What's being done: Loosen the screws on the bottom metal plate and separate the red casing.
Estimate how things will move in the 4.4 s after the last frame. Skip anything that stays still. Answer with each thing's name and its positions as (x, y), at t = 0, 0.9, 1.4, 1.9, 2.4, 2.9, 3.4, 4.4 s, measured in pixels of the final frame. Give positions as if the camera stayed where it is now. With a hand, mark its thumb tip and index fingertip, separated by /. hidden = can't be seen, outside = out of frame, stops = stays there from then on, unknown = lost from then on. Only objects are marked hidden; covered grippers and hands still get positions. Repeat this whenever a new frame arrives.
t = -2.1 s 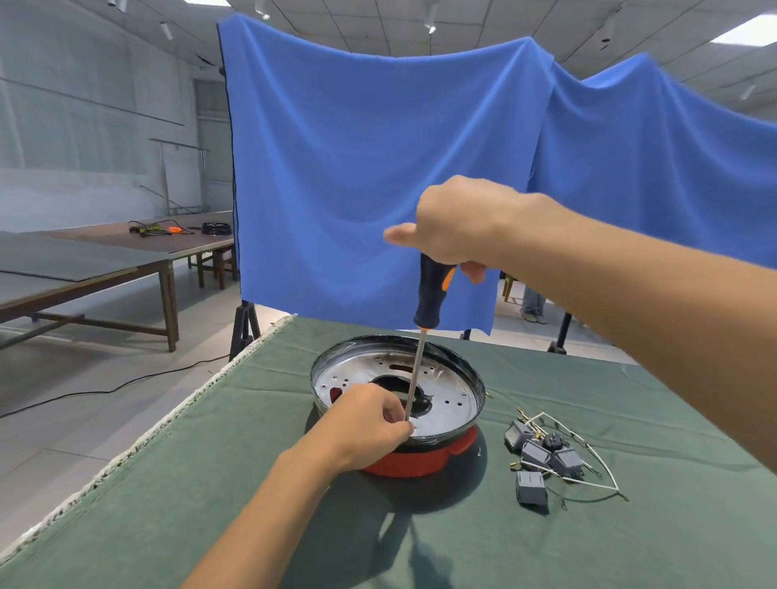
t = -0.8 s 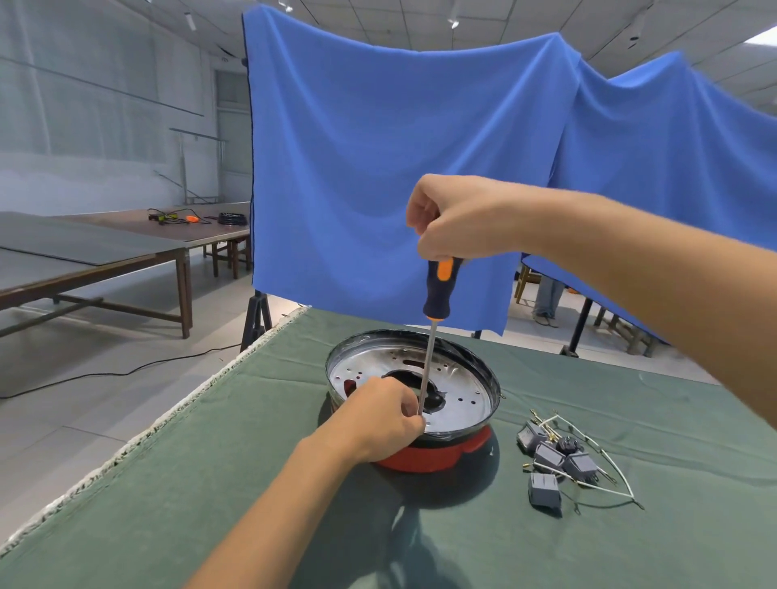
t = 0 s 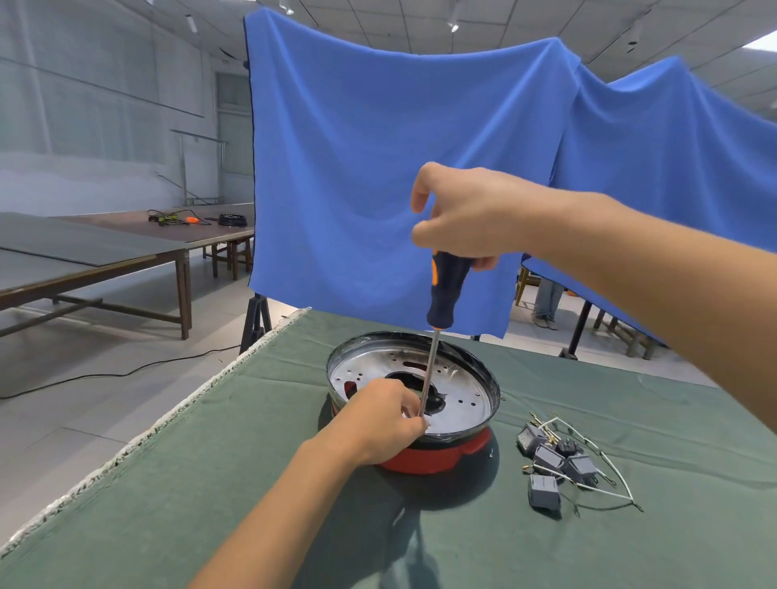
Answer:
black and orange screwdriver: (439, 321) (436, 320) (450, 322) (452, 323) (463, 322) (499, 321) (525, 393) (532, 374)
small metal screw: hidden hidden hidden hidden hidden hidden (397, 365) (499, 403)
left hand: (424, 412)/(417, 426) (388, 397)/(417, 409) (388, 401)/(413, 411) (390, 405)/(414, 416) (406, 424)/(419, 432) (416, 426)/(406, 434) (393, 373)/(399, 386) (499, 382)/(503, 406)
right hand: (425, 228)/(420, 218) (398, 219)/(428, 244) (453, 253)/(446, 245) (427, 246)/(460, 256) (472, 242)/(469, 241) (525, 250)/(527, 245) (572, 420)/(560, 389) (499, 400)/(509, 410)

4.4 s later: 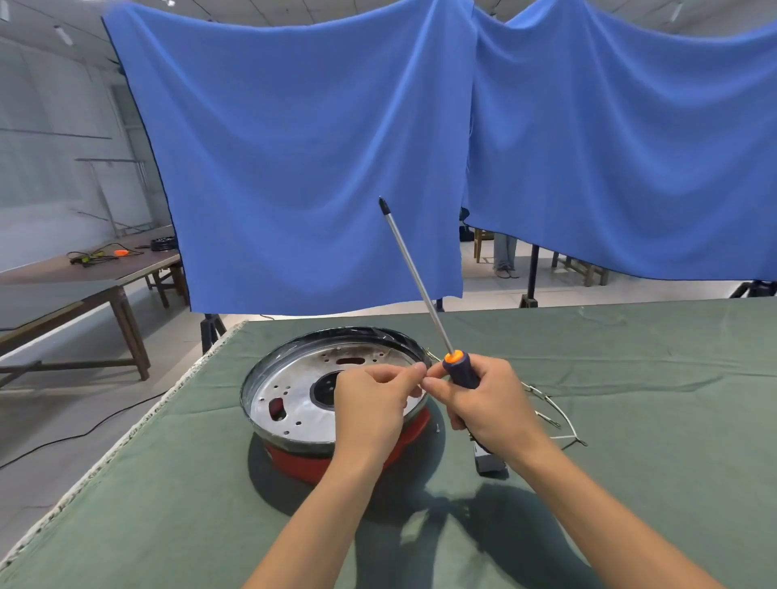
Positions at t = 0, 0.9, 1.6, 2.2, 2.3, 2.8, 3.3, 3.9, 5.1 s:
black and orange screwdriver: (448, 344) (441, 372) (458, 367) (372, 368) (376, 364) (383, 318) (405, 311) (413, 313) (402, 297)
red cooker with metal bottom plate: (339, 402) (328, 394) (329, 392) (315, 435) stops
small metal screw: (422, 381) hidden (447, 423) stops
left hand: (419, 360)/(426, 385) (388, 405)/(379, 407) (387, 406)/(384, 403) (335, 416)/(326, 441) (325, 384)/(313, 374) (379, 376)/(380, 392) (376, 427)/(388, 423) (379, 421)/(406, 409) (414, 385)/(401, 398)
right hand: (423, 379)/(430, 388) (448, 416)/(459, 409) (457, 387)/(464, 396) (412, 374)/(421, 351) (403, 353)/(417, 336) (367, 244)/(400, 256) (393, 233)/(424, 241) (406, 234)/(430, 245) (387, 209)/(405, 218)

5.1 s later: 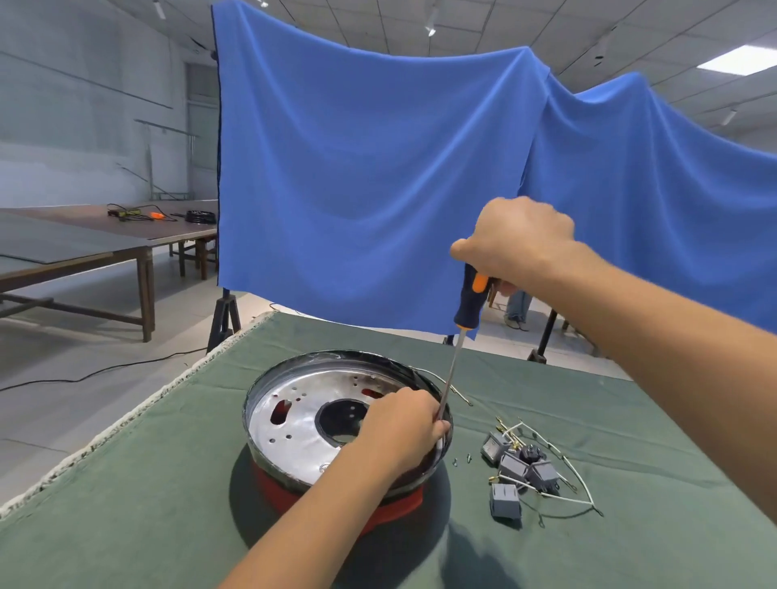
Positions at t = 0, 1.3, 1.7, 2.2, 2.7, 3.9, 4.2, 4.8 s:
black and orange screwdriver: (464, 328) (438, 331) (447, 332) (451, 332) (448, 329) (453, 336) (450, 332) (473, 346)
left hand: (446, 413)/(429, 423) (402, 431)/(431, 434) (403, 431)/(437, 433) (402, 430)/(433, 435) (402, 433)/(432, 439) (426, 434)/(435, 435) (431, 429)/(424, 431) (417, 390)/(409, 405)
right hand: (469, 245)/(485, 257) (443, 259)/(433, 261) (434, 262)/(449, 269) (412, 237)/(456, 259) (446, 250)/(448, 260) (420, 255)/(457, 269) (429, 257)/(437, 249) (499, 296)/(502, 282)

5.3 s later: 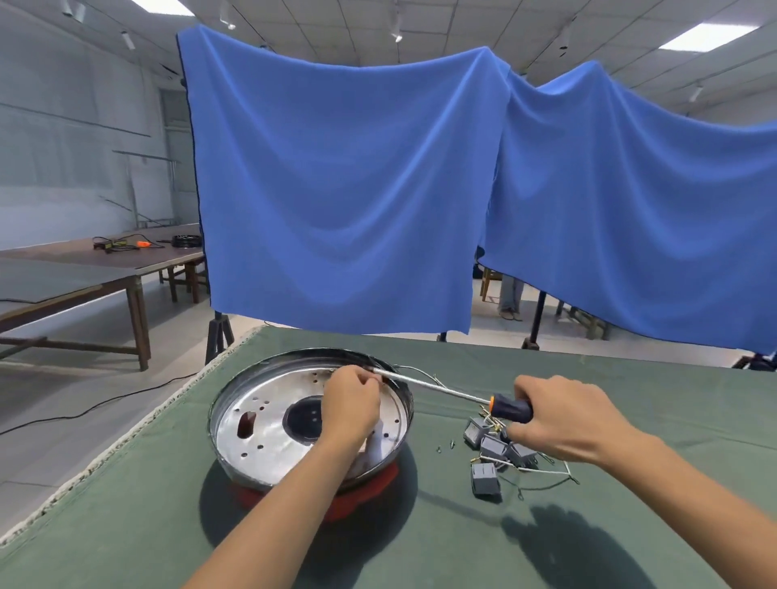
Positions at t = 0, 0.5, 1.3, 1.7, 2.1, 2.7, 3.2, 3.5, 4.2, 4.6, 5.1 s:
black and orange screwdriver: (488, 403) (469, 378) (469, 383) (443, 399) (446, 398) (410, 390) (403, 384) (383, 351) (376, 336) stops
red cooker with metal bottom plate: (311, 432) (311, 432) (311, 432) (306, 432) (308, 432) (290, 477) (291, 484) stops
small metal screw: (374, 370) (422, 384) (443, 415) (442, 422) (441, 429) (439, 439) stops
left hand: (370, 377)/(378, 391) (420, 370)/(424, 391) (405, 390)/(412, 410) (373, 419)/(381, 415) (369, 419)/(377, 418) (351, 461)/(383, 459) (348, 364)/(342, 373) (363, 384)/(357, 398) (338, 412)/(341, 396) (336, 410)/(345, 397) (331, 409)/(352, 402)
right hand: (505, 419)/(533, 410) (432, 398)/(446, 408) (446, 413)/(450, 420) (438, 430)/(451, 432) (435, 428)/(456, 429) (409, 398)/(415, 396) (427, 396)/(425, 367) (398, 301)/(414, 311) (383, 276)/(401, 288) (389, 272)/(406, 288) (380, 275)/(397, 287)

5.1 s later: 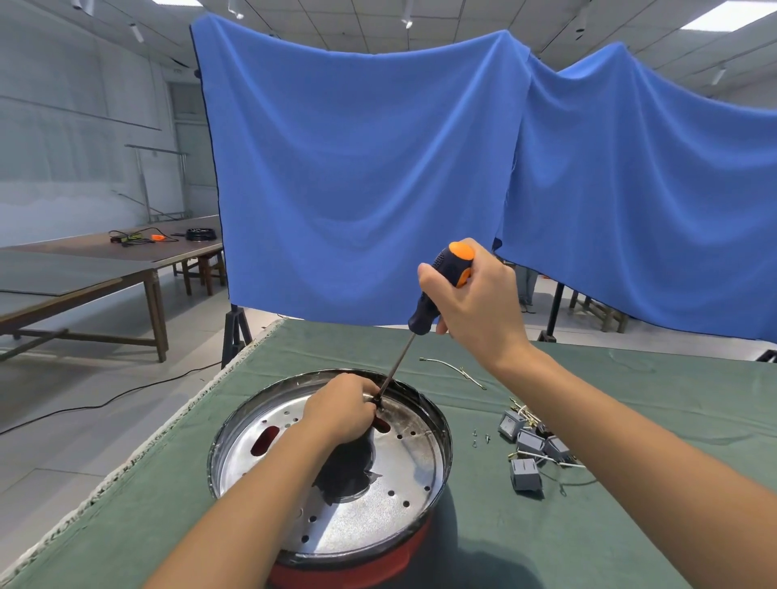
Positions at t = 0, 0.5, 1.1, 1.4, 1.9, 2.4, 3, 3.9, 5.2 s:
black and orange screwdriver: (416, 330) (386, 305) (382, 306) (370, 305) (368, 313) (380, 311) (357, 315) (361, 309) (378, 302)
left hand: (365, 403)/(385, 396) (363, 396)/(381, 385) (365, 395)/(376, 384) (366, 395)/(375, 383) (363, 396)/(372, 384) (364, 395)/(374, 383) (364, 395)/(376, 385) (364, 396)/(377, 388) (358, 396)/(370, 381)
right hand: (424, 268)/(442, 280) (384, 234)/(388, 241) (367, 247)/(393, 250) (357, 242)/(362, 248) (353, 254)/(359, 258) (353, 253)/(386, 253) (343, 253)/(339, 259) (313, 257)/(347, 257) (372, 247)/(371, 248)

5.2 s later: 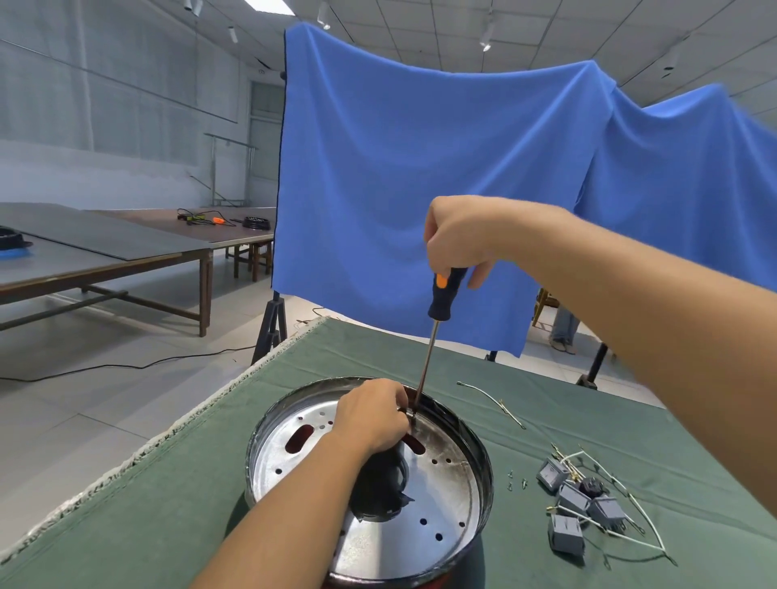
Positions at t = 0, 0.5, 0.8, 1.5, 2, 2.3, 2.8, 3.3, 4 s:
black and orange screwdriver: (437, 319) (448, 325) (486, 331) (517, 439) (567, 411) (567, 414) (552, 425) (518, 421) (490, 458)
small metal screw: hidden hidden hidden (400, 359) (515, 430) (521, 436) (508, 449) hidden hidden
left hand: (395, 410)/(408, 396) (416, 407)/(417, 403) (409, 394)/(403, 401) (402, 367)/(407, 375) (515, 406)/(520, 430) (519, 413)/(527, 447) (496, 428)/(490, 467) (454, 459)/(455, 469) (451, 453)/(450, 466)
right hand: (441, 262)/(439, 263) (453, 263)/(449, 257) (518, 277)/(525, 274) (527, 463)/(556, 476) (517, 432)/(523, 436) (522, 432)/(530, 442) (513, 444)/(519, 458) (513, 451)/(522, 451) (486, 465)/(511, 482)

